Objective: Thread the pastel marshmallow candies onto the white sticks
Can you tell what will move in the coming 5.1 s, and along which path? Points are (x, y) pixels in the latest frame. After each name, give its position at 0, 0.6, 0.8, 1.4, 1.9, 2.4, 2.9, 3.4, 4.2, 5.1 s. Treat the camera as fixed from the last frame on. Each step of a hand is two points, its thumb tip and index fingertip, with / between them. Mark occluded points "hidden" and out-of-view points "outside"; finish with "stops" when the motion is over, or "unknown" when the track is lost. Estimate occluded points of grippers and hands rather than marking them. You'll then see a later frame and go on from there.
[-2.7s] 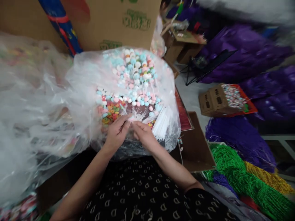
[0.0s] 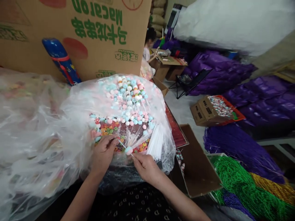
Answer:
white stick with pastel candies: (128, 150) (137, 144) (137, 144) (128, 152) (129, 152) (127, 153) (128, 153) (127, 153) (137, 143) (131, 150)
green gummy ring: hidden hidden hidden hidden hidden hidden hidden (118, 143) (135, 139) (129, 148)
left hand: (117, 139)/(117, 137) (129, 151)/(133, 152) (132, 152)/(133, 154) (115, 139)/(113, 138) (116, 141)/(117, 140) (115, 139)/(114, 139) (116, 142)/(116, 140) (117, 142)/(115, 139) (121, 141)/(123, 139) (117, 139)/(118, 135)
right hand: (132, 158)/(130, 167) (138, 150)/(133, 156) (139, 150)/(133, 156) (131, 158)/(128, 167) (131, 159)/(129, 166) (132, 160)/(127, 167) (133, 161)/(127, 168) (131, 161)/(126, 166) (137, 148)/(134, 153) (133, 155)/(132, 160)

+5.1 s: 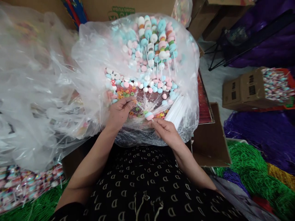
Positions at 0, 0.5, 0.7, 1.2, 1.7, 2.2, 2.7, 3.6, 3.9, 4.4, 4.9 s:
white stick with pastel candies: (148, 115) (166, 107) (165, 108) (159, 110) (164, 107) (176, 106) (164, 109) (150, 116) (152, 114) (159, 109) (158, 107)
green gummy ring: (146, 113) (164, 103) (164, 104) (157, 105) (162, 103) (174, 101) (162, 105) (148, 113) (152, 112) (157, 106) (157, 103)
green gummy ring: hidden hidden hidden hidden hidden hidden hidden (141, 100) (150, 110) (156, 104) (156, 101)
left hand: (134, 102)/(135, 99) (152, 115)/(155, 113) (137, 104)/(138, 104) (136, 110)/(136, 110) (144, 112)/(146, 110) (144, 106)/(147, 104) (137, 104)/(138, 105) (138, 98)/(140, 101) (150, 106)/(148, 110) (125, 85)/(125, 84) (126, 86)/(125, 84)
right hand: (151, 120)/(148, 125) (166, 113)/(161, 118) (165, 113)/(160, 117) (160, 115)/(155, 120) (163, 114)/(159, 118) (175, 111)/(169, 117) (164, 115)/(159, 119) (151, 124)/(148, 128) (151, 120)/(148, 126) (159, 116)/(153, 120) (157, 113)/(152, 117)

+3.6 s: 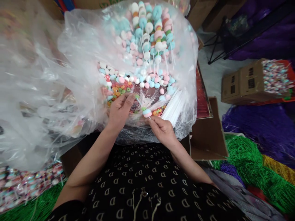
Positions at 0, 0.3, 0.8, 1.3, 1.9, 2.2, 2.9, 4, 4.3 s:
white stick with pastel candies: (147, 112) (149, 111) (155, 105) (155, 103) (152, 91) (151, 94) (148, 95) (145, 114) (143, 114)
green gummy ring: (144, 109) (148, 108) (154, 102) (153, 99) (151, 87) (150, 90) (146, 91) (141, 111) (140, 111)
green gummy ring: (137, 96) (147, 106) (153, 100) (152, 97) (150, 85) (149, 88) (145, 89) (140, 110) (138, 109)
pink marshmallow: hidden hidden hidden hidden (138, 99) (142, 103) (135, 101) (131, 98) (133, 100)
blue marshmallow: hidden hidden hidden hidden (145, 102) (145, 105) (138, 104) (133, 100) (135, 102)
left hand: (133, 94)/(136, 97) (146, 102)/(144, 106) (121, 81)/(121, 80) (121, 82)/(120, 80) (140, 100)/(135, 98) (141, 101)/(143, 100) (141, 102)/(140, 98) (134, 99)/(134, 93) (136, 102)/(137, 96)
right hand: (147, 121)/(145, 124) (147, 117)/(145, 122) (155, 112)/(150, 117) (153, 110)/(149, 113) (145, 100)/(145, 102) (146, 102)/(146, 104) (149, 105)/(142, 105) (146, 122)/(141, 125) (144, 122)/(139, 126)

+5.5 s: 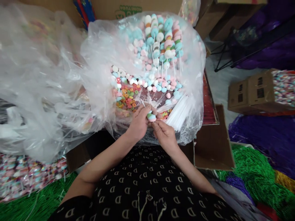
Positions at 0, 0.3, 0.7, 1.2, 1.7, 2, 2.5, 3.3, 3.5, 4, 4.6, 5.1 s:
white stick with pastel candies: (152, 118) (162, 110) (164, 110) (154, 114) (150, 113) (150, 115) (181, 103) (173, 108) (158, 115) (156, 115) (166, 109) (162, 112)
green gummy ring: (151, 117) (160, 107) (162, 107) (151, 111) (147, 110) (147, 112) (181, 100) (172, 105) (156, 112) (153, 112) (164, 107) (160, 109)
green gummy ring: (150, 115) (160, 106) (161, 106) (151, 110) (147, 109) (146, 110) (180, 99) (171, 103) (156, 111) (152, 111) (164, 106) (159, 107)
pink marshmallow: (149, 114) (158, 101) (160, 101) (148, 106) (144, 106) (144, 107) (178, 94) (169, 98) (153, 106) (149, 107) (161, 101) (157, 103)
blue marshmallow: (155, 103) (159, 103) (161, 103) (149, 108) (145, 107) (146, 109) (179, 96) (170, 101) (154, 109) (151, 109) (163, 104) (158, 106)
right hand: (151, 122)/(148, 126) (161, 115)/(156, 121) (163, 115)/(159, 121) (154, 119)/(150, 125) (149, 118)/(147, 125) (150, 120)/(147, 126) (181, 108)/(174, 114) (173, 113)/(167, 120) (159, 121)/(156, 126) (156, 121)/(153, 127) (165, 115)/(160, 120) (162, 117)/(158, 123)

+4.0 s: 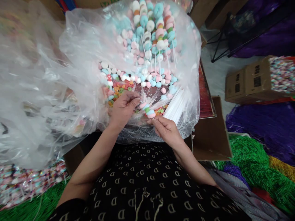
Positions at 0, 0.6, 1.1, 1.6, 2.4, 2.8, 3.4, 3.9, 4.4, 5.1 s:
white stick with pastel candies: (150, 113) (160, 106) (156, 109) (155, 110) (145, 115) (144, 114) (146, 114) (161, 107) (160, 95) (152, 91)
green gummy ring: (147, 110) (158, 104) (154, 106) (153, 107) (143, 112) (143, 111) (145, 112) (159, 103) (158, 92) (151, 87)
green gummy ring: (147, 109) (158, 103) (153, 105) (152, 106) (142, 111) (142, 110) (145, 110) (158, 102) (158, 91) (150, 85)
pink marshmallow: (143, 105) (155, 98) (151, 100) (150, 102) (139, 107) (140, 107) (144, 107) (157, 98) (156, 86) (149, 80)
blue marshmallow: (145, 107) (157, 100) (152, 103) (152, 104) (140, 109) (141, 109) (145, 109) (158, 100) (157, 89) (150, 83)
red gummy ring: hidden hidden hidden hidden (133, 100) (138, 105) (148, 98) (156, 93) (155, 80) (148, 75)
white marshmallow: hidden hidden hidden hidden hidden hidden hidden hidden (129, 81) (143, 100)
left hand: (140, 99)/(138, 97) (128, 97)/(130, 95) (128, 103)/(128, 104) (125, 101)/(127, 102) (136, 98)/(129, 93) (138, 98)/(142, 102) (140, 94)/(148, 104) (124, 80)/(126, 78) (130, 82)/(133, 83) (146, 100)/(145, 95)
right hand: (151, 119)/(148, 125) (159, 112)/(155, 117) (156, 114)/(153, 121) (155, 115)/(154, 123) (145, 121)/(142, 127) (144, 121)/(142, 127) (148, 117)/(144, 125) (161, 111)/(155, 118) (156, 103)/(152, 106) (144, 100)/(146, 102)

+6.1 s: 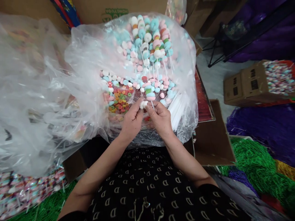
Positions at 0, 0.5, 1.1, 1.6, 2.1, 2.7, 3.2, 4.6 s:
white stick with pastel candies: (150, 95) (152, 95) (152, 103) (145, 114) (154, 102) (136, 104) (144, 98) (146, 118)
green gummy ring: (149, 91) (150, 92) (149, 100) (142, 112) (152, 99) (133, 103) (143, 96) (144, 115)
green gummy ring: (148, 90) (150, 91) (148, 98) (140, 111) (151, 98) (132, 101) (142, 95) (143, 114)
pink marshmallow: (147, 85) (148, 85) (145, 93) (137, 108) (149, 92) (129, 99) (139, 90) (139, 111)
blue marshmallow: (147, 88) (149, 88) (147, 96) (139, 110) (151, 95) (131, 101) (140, 93) (141, 113)
red gummy ring: (145, 79) (146, 79) (141, 88) (132, 104) (147, 88) (125, 97) (136, 84) (136, 108)
white marshmallow: (142, 105) (140, 105) (125, 98) (122, 94) (117, 94) (109, 98) (122, 102) (131, 102)
white marshmallow: (145, 105) (143, 108) (127, 100) (122, 105) (137, 112) (138, 112) (139, 110) (133, 103)
left hand: (144, 109)/(146, 98) (143, 106)/(144, 97) (130, 95)/(128, 90) (121, 88)/(123, 86) (122, 93)/(118, 88) (112, 96)/(109, 92) (125, 99)/(123, 96) (134, 101)/(132, 95)
right hand: (145, 106)/(146, 107) (145, 106)/(146, 106) (153, 111)/(147, 114) (148, 121)/(145, 128) (151, 111)/(149, 115) (140, 113)/(140, 115) (137, 109)/(141, 111) (149, 124)/(146, 127)

